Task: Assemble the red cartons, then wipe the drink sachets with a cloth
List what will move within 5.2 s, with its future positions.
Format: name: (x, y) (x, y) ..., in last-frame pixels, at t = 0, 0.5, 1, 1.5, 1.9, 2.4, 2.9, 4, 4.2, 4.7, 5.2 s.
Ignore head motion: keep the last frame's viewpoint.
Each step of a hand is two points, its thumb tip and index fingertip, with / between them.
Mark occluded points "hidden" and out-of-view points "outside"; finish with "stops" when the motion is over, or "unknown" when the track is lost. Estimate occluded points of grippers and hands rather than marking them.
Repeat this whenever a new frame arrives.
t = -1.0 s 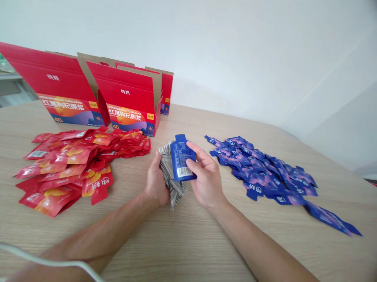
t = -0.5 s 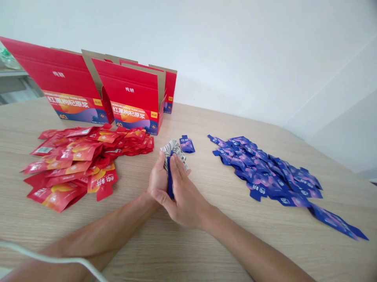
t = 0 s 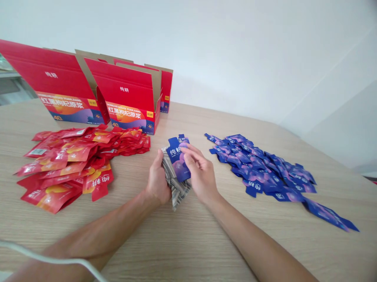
grey striped cloth: (176, 182) (169, 154) (176, 184) (178, 173) (180, 174) (179, 176) (179, 175) (181, 176) (181, 176) (181, 175) (180, 173)
blue drink sachet: (166, 173) (166, 171) (178, 160) (194, 142) (192, 141) (194, 144) (192, 141) (196, 144) stops
blue drink sachet: (213, 139) (213, 139) (213, 139) (213, 139) (213, 139) (213, 139) (213, 139) (212, 137) (218, 131) (210, 156) (216, 148)
left hand: (163, 149)/(181, 147) (156, 149)/(171, 150) (163, 151)/(180, 150) (167, 153)/(182, 151) (171, 152)/(185, 149) (170, 155)/(185, 154) (172, 155)/(185, 153) (173, 155)/(185, 155) (173, 156)/(186, 156) (174, 155)/(186, 155) (170, 152)/(185, 150)

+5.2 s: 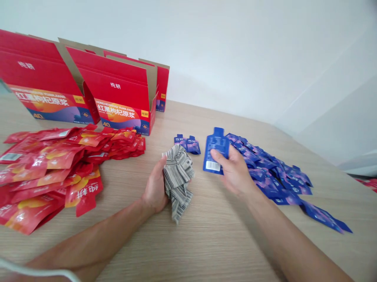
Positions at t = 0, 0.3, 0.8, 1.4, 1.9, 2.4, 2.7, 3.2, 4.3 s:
grey striped cloth: (178, 179) (176, 191) (169, 158) (170, 168) (168, 171) (169, 164) (165, 166) (173, 190) (175, 182)
blue drink sachet: (216, 152) (176, 168) (164, 186) (176, 170) (178, 176) (178, 170) (175, 179) (178, 172) (212, 152)
left hand: (167, 156)/(183, 154) (163, 157)/(179, 151) (155, 152)/(170, 155) (163, 157)/(180, 152) (154, 152)/(174, 151) (163, 156)/(178, 152) (167, 157)/(174, 162) (163, 156)/(181, 151) (169, 162)/(178, 160)
right hand: (211, 149)/(209, 144) (174, 163)/(180, 141) (149, 203)/(154, 162) (166, 176)/(170, 153) (174, 185)/(167, 157) (162, 183)/(171, 156) (170, 185)/(162, 166) (175, 174)/(172, 157) (210, 147)/(215, 146)

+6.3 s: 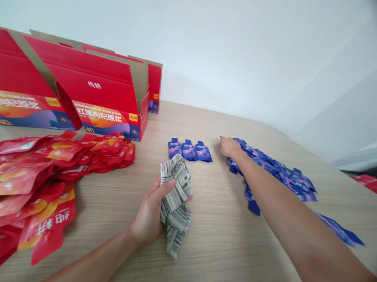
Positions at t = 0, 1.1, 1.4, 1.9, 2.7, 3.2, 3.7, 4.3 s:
grey striped cloth: (176, 201) (162, 172) (157, 199) (159, 176) (150, 175) (163, 209) (168, 196) (170, 194)
blue drink sachet: (224, 139) (140, 244) (166, 236) (140, 214) (156, 193) (171, 206) (182, 152) (189, 151)
left hand: (177, 180)/(176, 170) (141, 165)/(161, 176) (140, 162)/(166, 159) (139, 168)/(159, 176) (140, 167)/(165, 161) (142, 165)/(161, 166) (154, 168)/(171, 163) (160, 170)/(175, 166)
right hand: (219, 149)/(221, 142) (124, 234)/(135, 188) (179, 189)/(163, 175) (125, 223)/(143, 177) (136, 212)/(155, 171) (181, 179)/(172, 165) (176, 150)/(176, 147) (234, 158)/(235, 153)

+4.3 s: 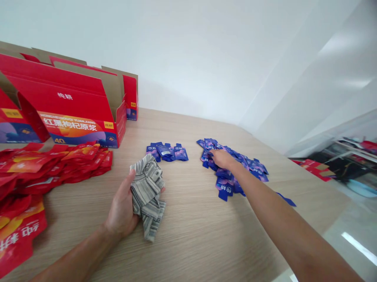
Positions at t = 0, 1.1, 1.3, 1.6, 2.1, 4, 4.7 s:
grey striped cloth: (148, 193) (124, 172) (118, 168) (140, 212) hidden (160, 203) (159, 203)
blue drink sachet: (207, 155) (119, 202) (115, 222) (133, 179) (112, 206) (164, 153) (164, 153)
blue drink sachet: hidden hidden hidden hidden hidden (201, 147) (212, 136)
left hand: (136, 171)/(151, 167) (107, 167)/(126, 167) (100, 164)/(122, 162) (120, 169)/(144, 162) unknown
right hand: (206, 156)/(208, 152) (105, 219)/(107, 184) (119, 219)/(101, 185) (137, 177)/(131, 160) (102, 238)/(100, 186) (199, 151)/(201, 144) (210, 139)/(211, 124)

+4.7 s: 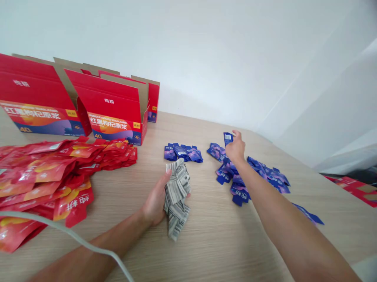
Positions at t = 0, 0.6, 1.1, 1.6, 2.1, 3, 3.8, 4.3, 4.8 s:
grey striped cloth: (177, 195) (164, 184) (158, 165) (160, 176) (156, 181) (160, 184) (172, 193) (174, 192) (175, 207)
blue drink sachet: (229, 139) (167, 173) (156, 194) (165, 170) (172, 178) (165, 181) (189, 152) stops
blue drink sachet: (216, 151) (216, 151) (216, 151) (216, 151) (216, 151) (216, 151) (216, 151) (209, 148) (165, 181)
left hand: (172, 169)/(184, 172) (155, 165)/(169, 160) (145, 160)/(164, 159) (151, 163)/(171, 158) (143, 158)/(166, 153) (147, 162)/(169, 157) (164, 167)/(177, 166) (165, 165)/(179, 168) (155, 165)/(175, 163)
right hand: (226, 142)/(229, 128) (162, 170)/(164, 158) (150, 208)/(149, 169) (156, 183)/(161, 157) (171, 180)/(168, 154) (163, 200)/(155, 175) (193, 147)/(193, 144) (210, 154)/(209, 150) (176, 182)/(159, 171)

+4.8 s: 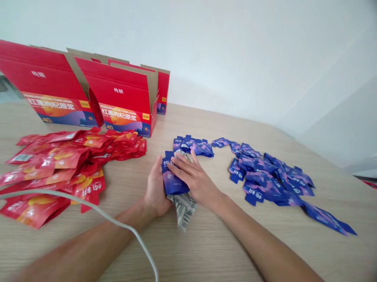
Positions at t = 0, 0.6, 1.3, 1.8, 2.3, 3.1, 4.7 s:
grey striped cloth: (183, 201) (181, 190) (172, 167) (176, 161) (173, 189) (178, 181) (182, 185)
blue drink sachet: (173, 175) (179, 158) (179, 151) (165, 179) (176, 162) (199, 147) (198, 146)
left hand: (164, 157)/(185, 156) (167, 157)/(186, 153) (164, 157)/(184, 153) (154, 150)/(171, 156) (159, 155)/(183, 151) (160, 154)/(182, 155) (172, 157)/(189, 159)
right hand: (185, 176)/(167, 164) (170, 169)/(174, 150) (163, 173)/(174, 150) (160, 199)/(154, 164) (170, 174)/(173, 152) (199, 148)/(193, 136) (222, 139)/(219, 135)

